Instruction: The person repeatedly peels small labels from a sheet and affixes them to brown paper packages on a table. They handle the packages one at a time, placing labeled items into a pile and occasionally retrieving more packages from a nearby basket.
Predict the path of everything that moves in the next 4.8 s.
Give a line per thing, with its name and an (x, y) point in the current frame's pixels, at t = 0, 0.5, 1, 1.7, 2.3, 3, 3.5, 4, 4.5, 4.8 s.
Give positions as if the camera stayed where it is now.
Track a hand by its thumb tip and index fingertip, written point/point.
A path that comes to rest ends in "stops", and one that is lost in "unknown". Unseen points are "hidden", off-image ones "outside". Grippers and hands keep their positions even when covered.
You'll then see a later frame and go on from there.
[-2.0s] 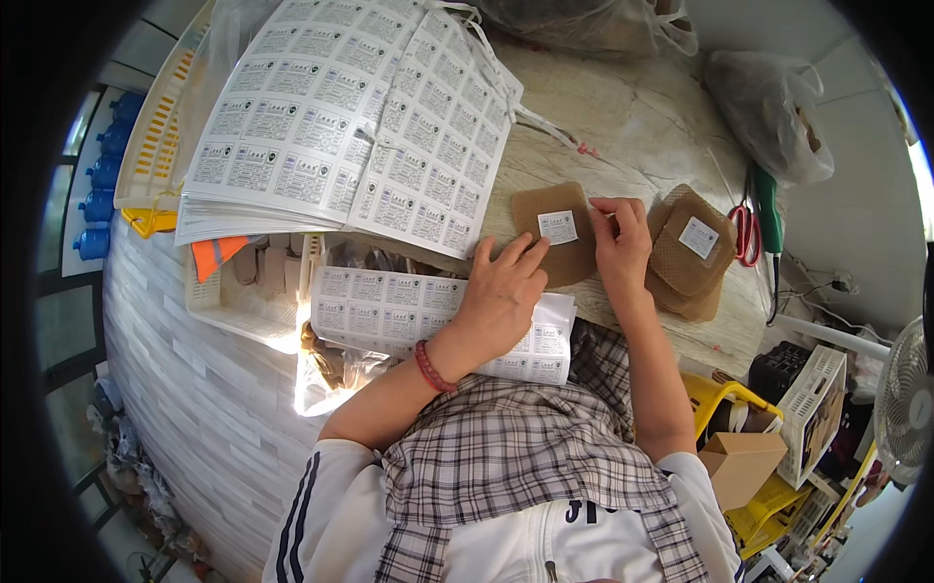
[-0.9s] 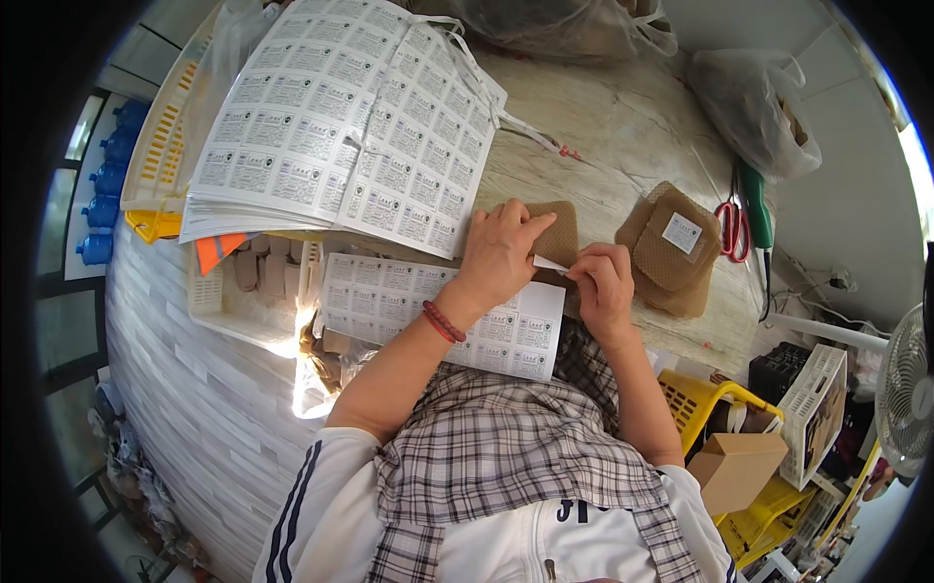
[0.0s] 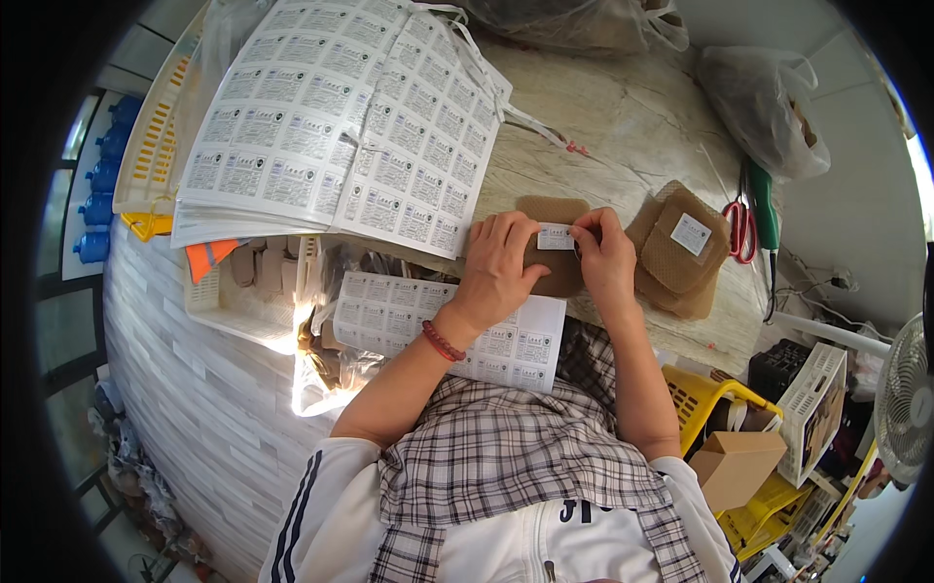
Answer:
brown mesh pad: (555, 243) (555, 243) (555, 243) (555, 243) (554, 240) (665, 225) (651, 150) stops
small white label: (555, 238) (555, 236) (553, 237) (554, 237) (555, 233) (662, 221) (649, 146) stops
pile of labeled brown pads: (679, 255) (679, 255) (679, 255) (679, 255) (679, 255) (672, 240) (661, 164) (660, 131) stops
sheet of white labels: (448, 328) (448, 328) (448, 328) (448, 328) (448, 328) (448, 328) (448, 328) (435, 338) (512, 330) (578, 334)
left hand: (541, 271)/(539, 229) (540, 272)/(543, 237) (540, 270)/(547, 250) (543, 267)/(545, 254) (543, 263)/(542, 251) (539, 251)/(530, 248) (552, 271)/(531, 273) (543, 267)/(519, 280) (472, 350)/(452, 358) (332, 370)/(334, 374)
right hand: (575, 229)/(582, 226) (574, 227)/(581, 225) (572, 228)/(580, 226) (591, 228)/(600, 214) (576, 235)/(597, 217) (672, 236)/(722, 234) (667, 157)/(708, 153) (529, 349)/(564, 309) (624, 350)/(653, 300) (668, 365)/(698, 328)

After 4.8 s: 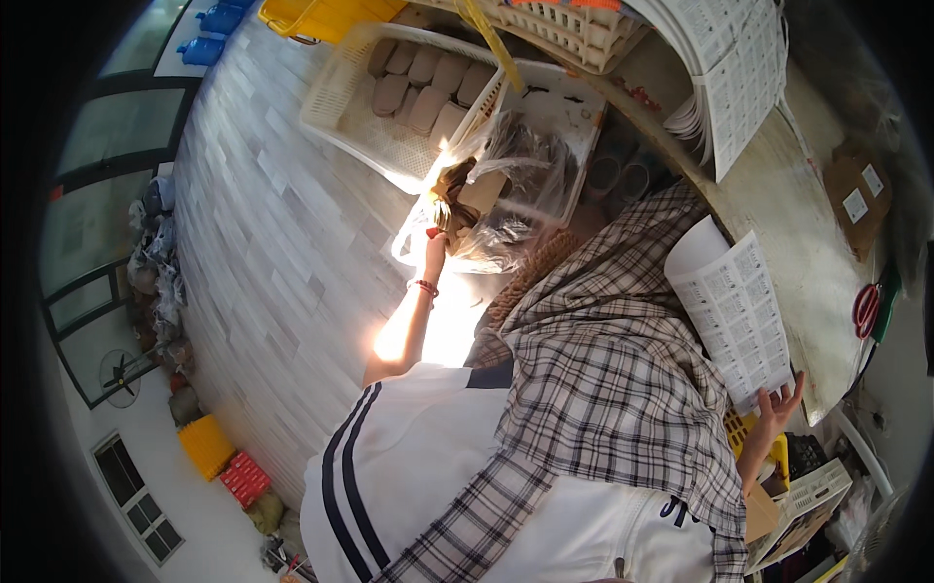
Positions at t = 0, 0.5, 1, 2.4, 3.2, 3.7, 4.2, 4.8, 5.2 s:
sheet of white labels: (730, 313) (748, 323) (747, 328) (758, 337) (765, 342) (760, 336) (753, 332) stops
left hand: (452, 232)/(452, 237) (463, 205)/(465, 168) (463, 202)/(462, 167) (442, 228)/(435, 226) (444, 222)/(442, 218) (432, 221)/(429, 212) (488, 202)/(478, 184) (511, 214)/(489, 178) (491, 210)/(483, 184)
right hand: (770, 387)/(804, 370) (789, 386)/(812, 388) (789, 385)/(812, 388) (790, 388)/(817, 391) (793, 392)/(819, 393) (792, 387)/(819, 389) (787, 386)/(814, 388) stops

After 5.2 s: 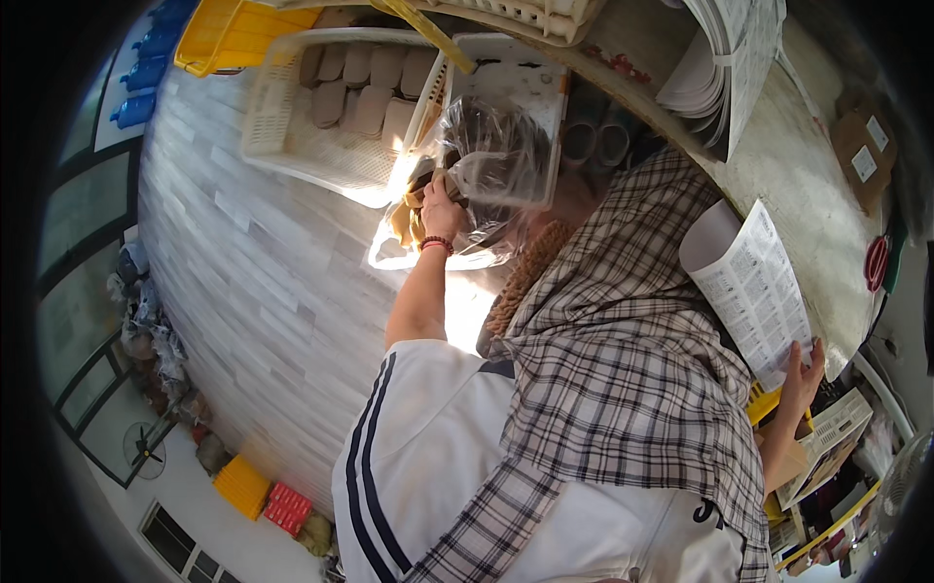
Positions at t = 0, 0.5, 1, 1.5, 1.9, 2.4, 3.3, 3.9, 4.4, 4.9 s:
sheet of white labels: (750, 291) (737, 291) (733, 297) (728, 305) stops
stack of brown mesh pads: (432, 189) (387, 221) (700, 204) (787, 200) (785, 207) (752, 164) (776, 169) (801, 221) (826, 216) (827, 217)
thin brown mesh pieces: hidden hidden hidden hidden (832, 230) (864, 206) hidden hidden hidden hidden
left hand: (453, 202)/(439, 175) (390, 225)/(383, 196) (711, 294)/(751, 302) (678, 183)/(701, 143) (782, 215)/(788, 173) (754, 156)/(756, 137) (779, 161)/(781, 148) (567, 184)/(574, 172) (435, 199)/(436, 200) (443, 201)/(437, 202)
right hand: (799, 344)/(817, 339) (813, 327)/(837, 314) (783, 258)/(732, 214) (815, 233)/(806, 198) (828, 231)/(833, 178) (898, 238)/(897, 226) (776, 210)/(765, 212) (821, 227)/(823, 214) (838, 233)/(850, 230) (837, 234)/(850, 230)

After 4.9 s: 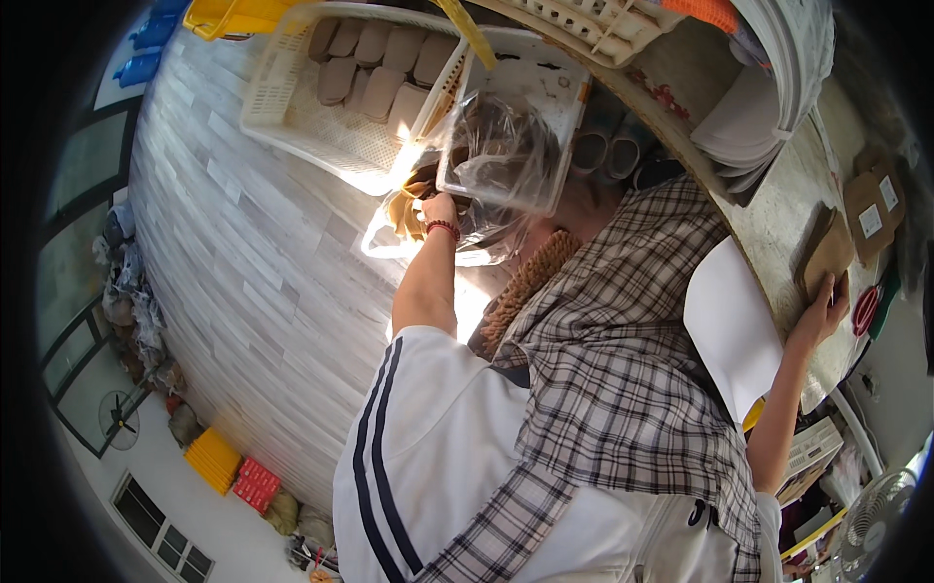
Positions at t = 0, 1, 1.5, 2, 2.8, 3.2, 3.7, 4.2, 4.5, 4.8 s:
stack of brown mesh pads: (435, 201) (778, 313) (882, 331) (855, 321) (835, 288) (827, 275) (848, 242) (826, 234) (824, 222) (821, 221)
thin brown mesh pieces: hidden hidden hidden hidden (833, 263) (813, 257) (814, 280) (810, 308) (810, 304) (789, 358)
left hand: (445, 195)/(437, 195) (684, 278)/(747, 213) (840, 221)/(841, 224) (803, 185)/(819, 210) (798, 182)/(807, 196) (788, 227)/(793, 209) (815, 187)/(811, 179) (801, 197)/(794, 171) (799, 187)/(794, 159) (793, 183)/(788, 156)
right hand: (833, 275)/(845, 272) (817, 356)/(820, 229) (802, 286)/(857, 279) (811, 297)/(836, 287) (854, 295)/(854, 275) (845, 282)/(845, 265) (836, 334)/(841, 322) (811, 365)/(825, 366) (805, 334)/(821, 331) (779, 381)/(782, 381)

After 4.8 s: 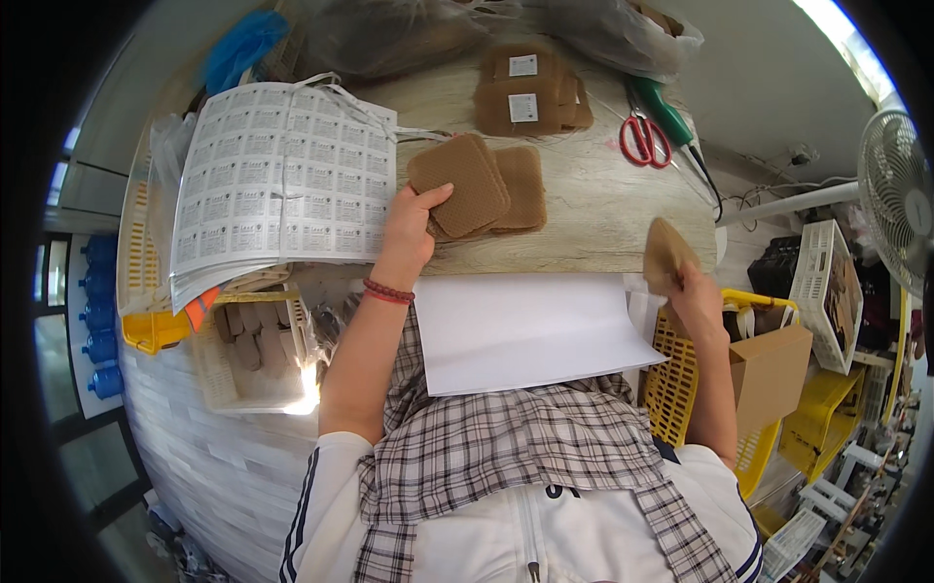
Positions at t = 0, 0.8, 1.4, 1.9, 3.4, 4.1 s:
stack of brown mesh pads: (458, 185) (470, 192) (524, 171) stops
left hand: (447, 184)/(442, 167) (492, 188)/(482, 169) (320, 332)/(326, 323) (381, 396)/(385, 391) (385, 399)/(384, 402) (393, 390)/(382, 390)
right hand: (675, 283)/(679, 279) (533, 162)/(514, 169) (580, 146)/(581, 145) (675, 147)/(666, 142) (684, 148)/(685, 145) (684, 149)/(686, 145)

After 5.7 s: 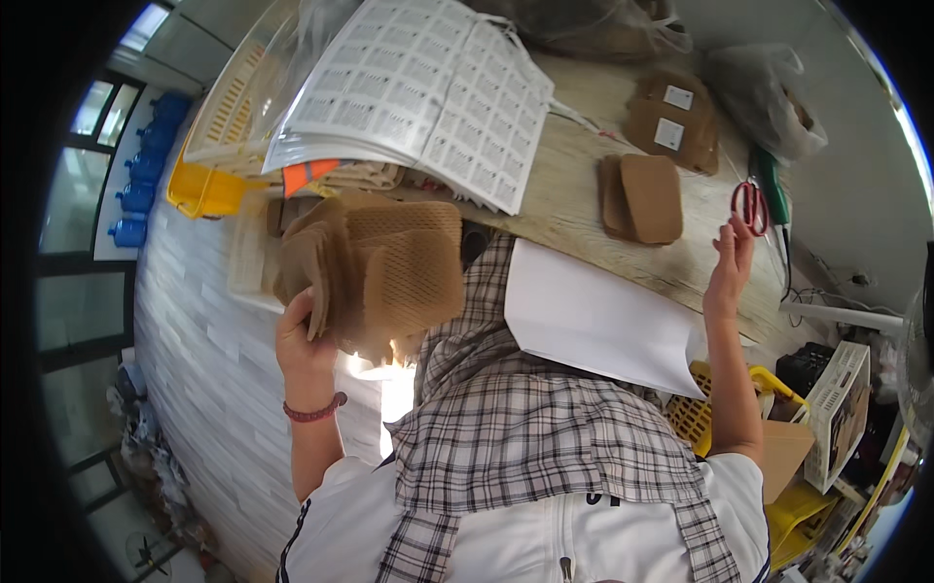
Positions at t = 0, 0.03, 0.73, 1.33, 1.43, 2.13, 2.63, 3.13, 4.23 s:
brown mesh pad: (667, 134) (667, 134) (667, 134) (667, 134) (663, 131) (685, 92) stops
small white label: (668, 134) (668, 134) (668, 134) (668, 134) (665, 132) (688, 86) stops
large bunch of brown mesh pads: (376, 274) (385, 265) (745, 258) (731, 260) (729, 263) (755, 264) stops
small stack of brown mesh pads: hidden hidden (751, 221) (739, 232) (739, 232) (758, 237) (806, 216) (641, 245) (616, 209)
left hand: (306, 294)/(318, 271) (317, 283)/(331, 261) (732, 211)/(737, 191) (638, 97)/(647, 79) (626, 100)/(630, 88) (687, 166)/(691, 165) (658, 201)/(668, 196) (650, 227)/(652, 214) (558, 222)/(555, 191)
right hand: (733, 228)/(733, 218) (729, 227)/(727, 216) (805, 281)/(766, 251) (745, 286)/(760, 273) (747, 288)/(759, 274) (741, 283)/(767, 237) (805, 254)/(814, 234) (666, 246)/(680, 219) (683, 296)/(687, 270)

